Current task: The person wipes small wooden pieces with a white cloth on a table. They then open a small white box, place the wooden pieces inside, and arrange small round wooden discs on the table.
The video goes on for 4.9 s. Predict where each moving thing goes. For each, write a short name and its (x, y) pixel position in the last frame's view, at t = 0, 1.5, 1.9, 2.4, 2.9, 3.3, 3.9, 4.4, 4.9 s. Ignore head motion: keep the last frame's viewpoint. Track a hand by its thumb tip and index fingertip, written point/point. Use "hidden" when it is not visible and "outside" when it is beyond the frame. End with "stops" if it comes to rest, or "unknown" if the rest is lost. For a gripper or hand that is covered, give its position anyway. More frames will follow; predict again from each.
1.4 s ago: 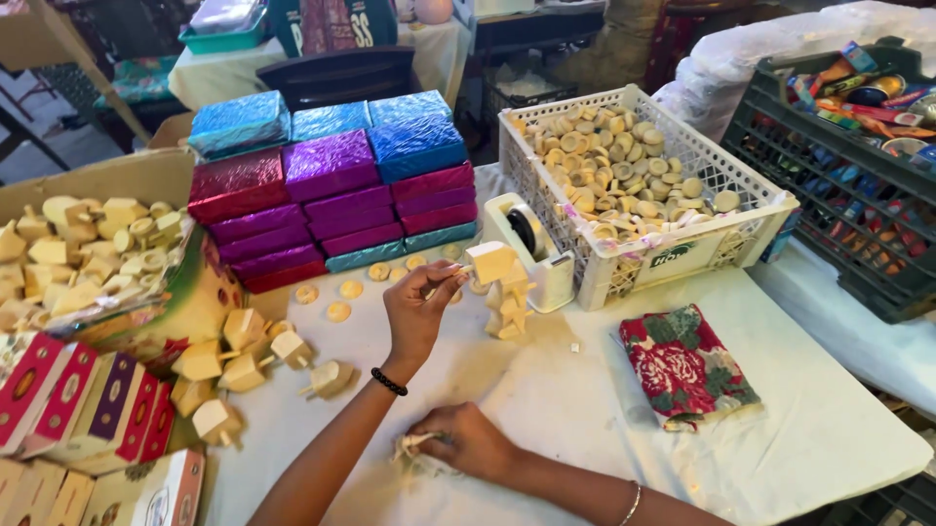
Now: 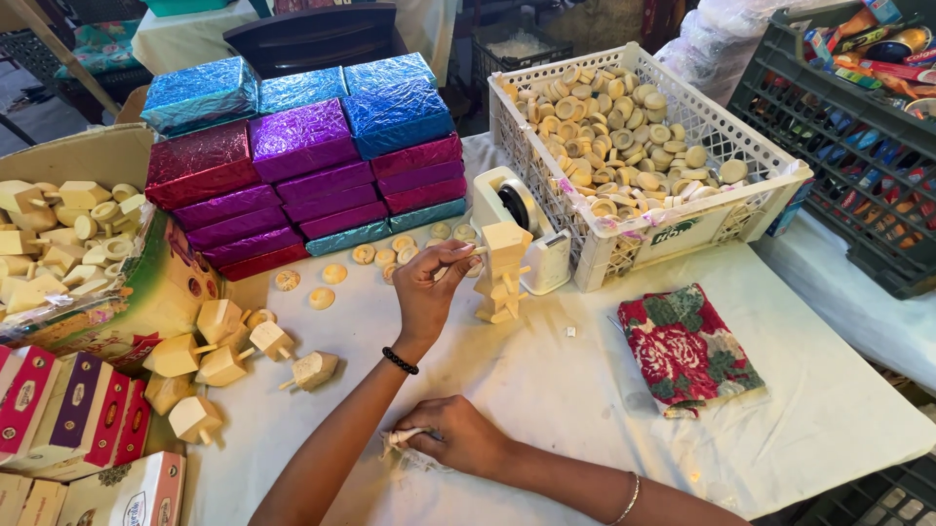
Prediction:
left hand: (473, 260)/(469, 248) (475, 264)/(470, 247) (488, 277)/(465, 231) (506, 291)/(483, 218) (503, 281)/(481, 219) (504, 280)/(480, 218) (507, 282)/(481, 219) (496, 302)/(476, 244) (495, 298)/(483, 249)

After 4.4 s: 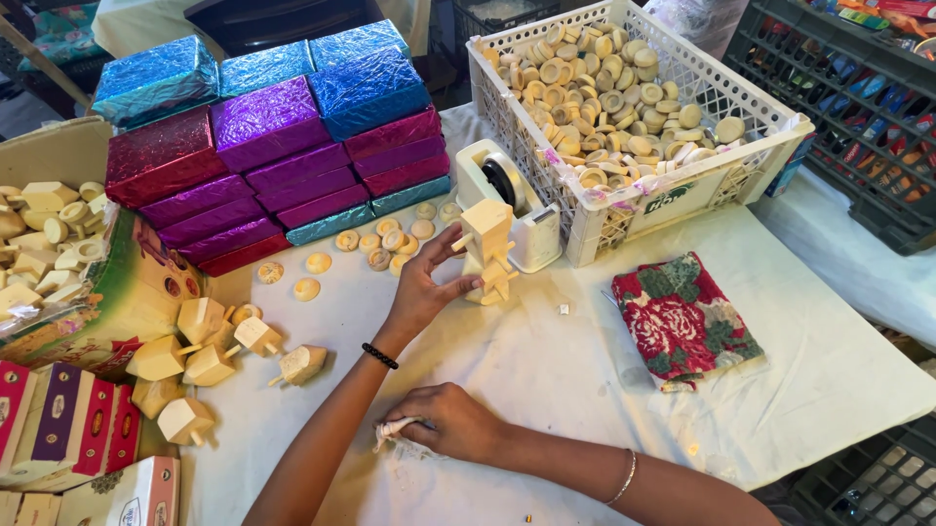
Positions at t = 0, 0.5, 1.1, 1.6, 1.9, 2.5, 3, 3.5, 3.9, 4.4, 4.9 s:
white wiping cloth: (399, 434) (400, 434) (399, 434) (398, 433) (398, 433) (397, 435) (394, 436) (408, 377) (399, 394) (367, 413) (360, 410)
wooden spinning top: (301, 364) (301, 364) (301, 364) (301, 364) (301, 364) (301, 364) (266, 366) (362, 423) (377, 404) (375, 426) (359, 421)
left hand: (482, 283)/(459, 223) (481, 279)/(467, 228) (479, 278)/(467, 236) (480, 278)/(468, 236) (481, 277)/(466, 235) (478, 287)/(462, 234) (299, 382)/(287, 342) (375, 454)/(352, 396) (347, 427)/(352, 403) (355, 443)/(356, 421) (357, 436)/(353, 423)
right hand: (402, 438)/(387, 423) (402, 437)/(387, 424) (403, 436)/(388, 423) (403, 437)/(387, 423) (401, 436)/(387, 424) (402, 436)/(384, 421) (394, 433)/(387, 420) (410, 365)/(397, 346) (401, 384)/(389, 370) (383, 449)/(359, 396) (394, 426)/(366, 395)

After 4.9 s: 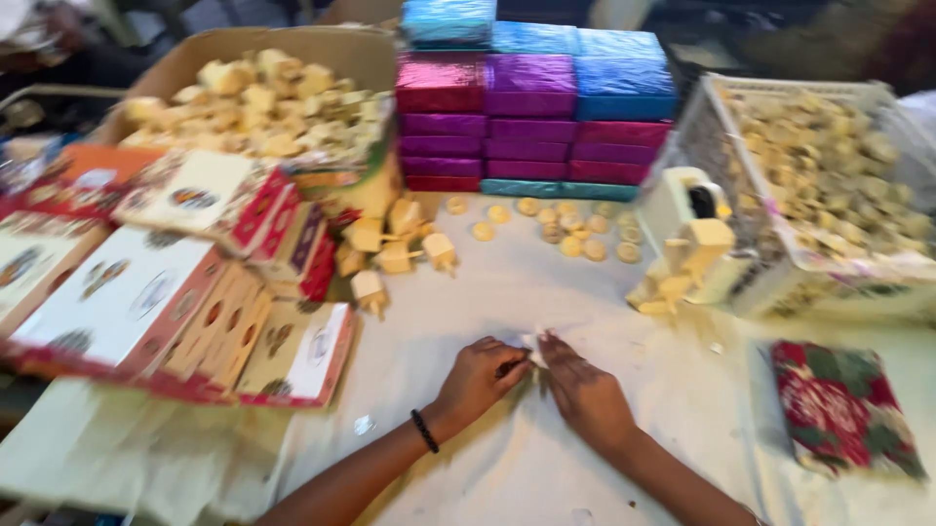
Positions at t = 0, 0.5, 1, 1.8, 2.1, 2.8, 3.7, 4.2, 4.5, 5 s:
white wiping cloth: (534, 351) (528, 373) (538, 366) (569, 377) (567, 370) (576, 376) (586, 351) (577, 372) (566, 367) (565, 380)
wooden spinning top: (526, 359) (517, 376) (523, 350) (531, 365) (531, 363) (546, 357) (542, 355) (422, 132) hidden hidden
wooden spinning top: (405, 216) (405, 216) (405, 216) (405, 216) (405, 216) (405, 216) (405, 216) (405, 216) (405, 216) (424, 225)
left hand: (527, 370)/(525, 358) (523, 399)/(537, 346) (523, 375)/(520, 335) (524, 388)/(530, 344) (522, 385)/(527, 351) (525, 370)/(532, 326) (530, 376)/(536, 339) (407, 166)/(416, 132) (354, 64)/(352, 37) (415, 231)/(436, 216)
right hand: (555, 376)/(545, 340) (549, 394)/(530, 376) (567, 390)/(542, 362) (568, 363)/(567, 334) (572, 362)/(573, 348) (576, 362)/(569, 355) (600, 356)/(598, 343) (583, 365)/(582, 353) (574, 364)/(574, 355) (571, 376)/(570, 366)

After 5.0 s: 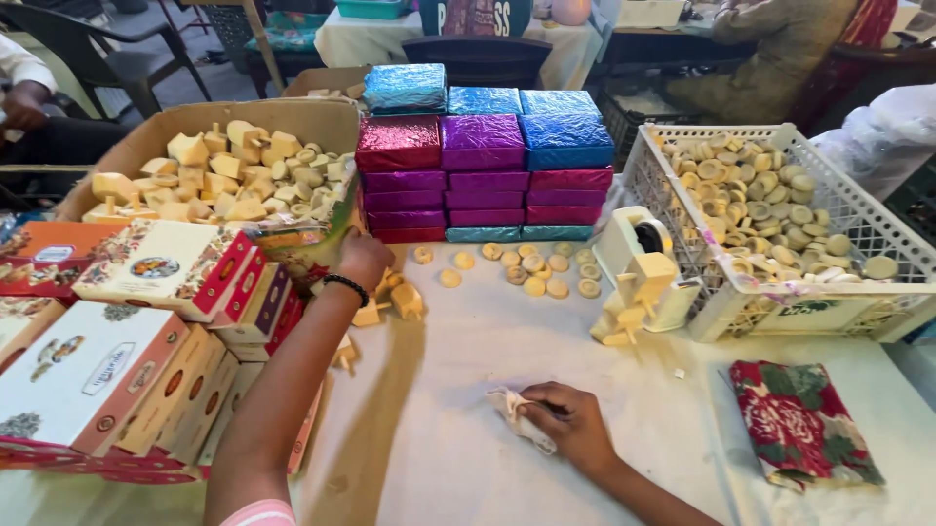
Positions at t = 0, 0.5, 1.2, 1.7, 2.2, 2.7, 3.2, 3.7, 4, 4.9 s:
white wiping cloth: (519, 415) (534, 383) (472, 391) (490, 395) (482, 385) (527, 364) (497, 393) (503, 400) stops
wooden spinning top: (379, 272) (490, 386) (461, 391) (475, 393) (474, 389) (485, 374) (488, 405) (501, 413) stops
left hand: (370, 278)/(391, 262) (495, 417)/(501, 369) (468, 393)/(475, 370) (466, 402)/(470, 399) (461, 394)/(459, 402) (456, 381)/(460, 385) (476, 415)/(477, 409) (473, 418)/(485, 396) (471, 416)/(484, 396) (482, 407)/(478, 377)
right hand: (524, 411)/(523, 400) (545, 371)/(542, 362) (491, 419)/(474, 381) (509, 409)/(492, 383) (507, 406)/(482, 391) (565, 342)/(509, 340) (494, 425)/(486, 405) (512, 378)/(493, 394) (513, 379)/(490, 395) (503, 394)/(495, 387)

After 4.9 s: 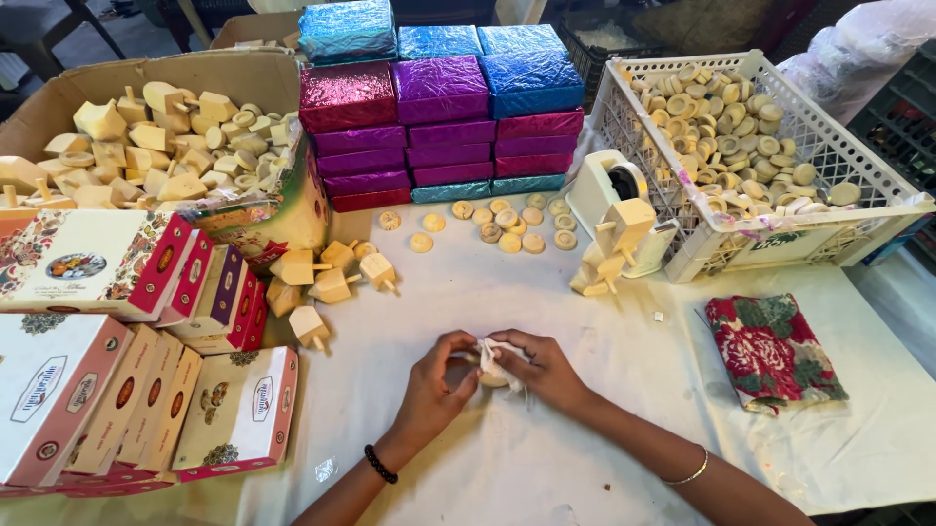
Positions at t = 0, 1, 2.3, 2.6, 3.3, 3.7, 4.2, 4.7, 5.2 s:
white wiping cloth: (497, 358) (507, 348) (513, 332) (499, 358) (488, 367) (488, 367) (510, 351) (511, 354) (505, 357)
wooden spinning top: (491, 374) (498, 372) (495, 372) (488, 372) (476, 381) (475, 384) (476, 359) (472, 350) (486, 364)
left hand: (476, 369)/(469, 339) (505, 396)/(489, 344) (499, 387)/(488, 348) (497, 389)/(487, 351) (459, 353)/(468, 344) (456, 353)/(469, 350) (487, 371)/(471, 345) (472, 366)/(461, 331) (483, 380)/(468, 345)
right hand: (495, 353)/(486, 346) (506, 345)/(483, 352) (519, 341)/(505, 317) (510, 348)/(481, 339) (497, 378)/(480, 362) (501, 378)/(483, 364) (505, 354)/(500, 342) (506, 351)/(499, 337) (515, 371)/(487, 329)

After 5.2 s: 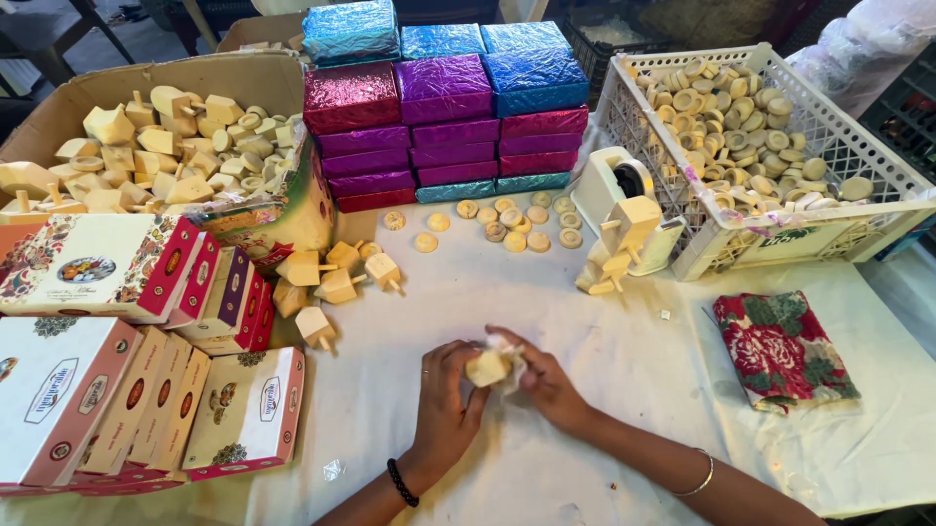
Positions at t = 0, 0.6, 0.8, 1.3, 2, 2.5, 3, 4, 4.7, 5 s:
white wiping cloth: (507, 361) (495, 357) (501, 358) (523, 354) (500, 362) (644, 233) (692, 199) (658, 212) (528, 334) (515, 323)
wooden spinning top: (488, 368) (491, 380) (489, 377) (473, 355) (461, 361) (600, 222) (647, 183) (621, 191) (632, 197) (632, 197)
wooden spinning top: (314, 326) (314, 326) (314, 326) (314, 326) (314, 326) (314, 326) (314, 326) (303, 318) (374, 316) (464, 326)
left hand: (485, 383)/(471, 349) (498, 391)/(492, 358) (495, 387)/(494, 360) (465, 372)/(471, 335) (458, 380)/(445, 334) (485, 393)/(490, 367) (491, 407)/(499, 403) (379, 324)/(357, 301) (393, 347)/(409, 324) (439, 367)/(468, 355)
right hand: (517, 375)/(490, 332) (498, 386)/(483, 336) (500, 376)/(488, 353) (509, 349)/(508, 339) (474, 395)/(456, 337) (612, 246)/(619, 206) (642, 193)/(642, 160) (613, 200)/(624, 163) (506, 337)/(498, 326) (514, 320)/(508, 311)

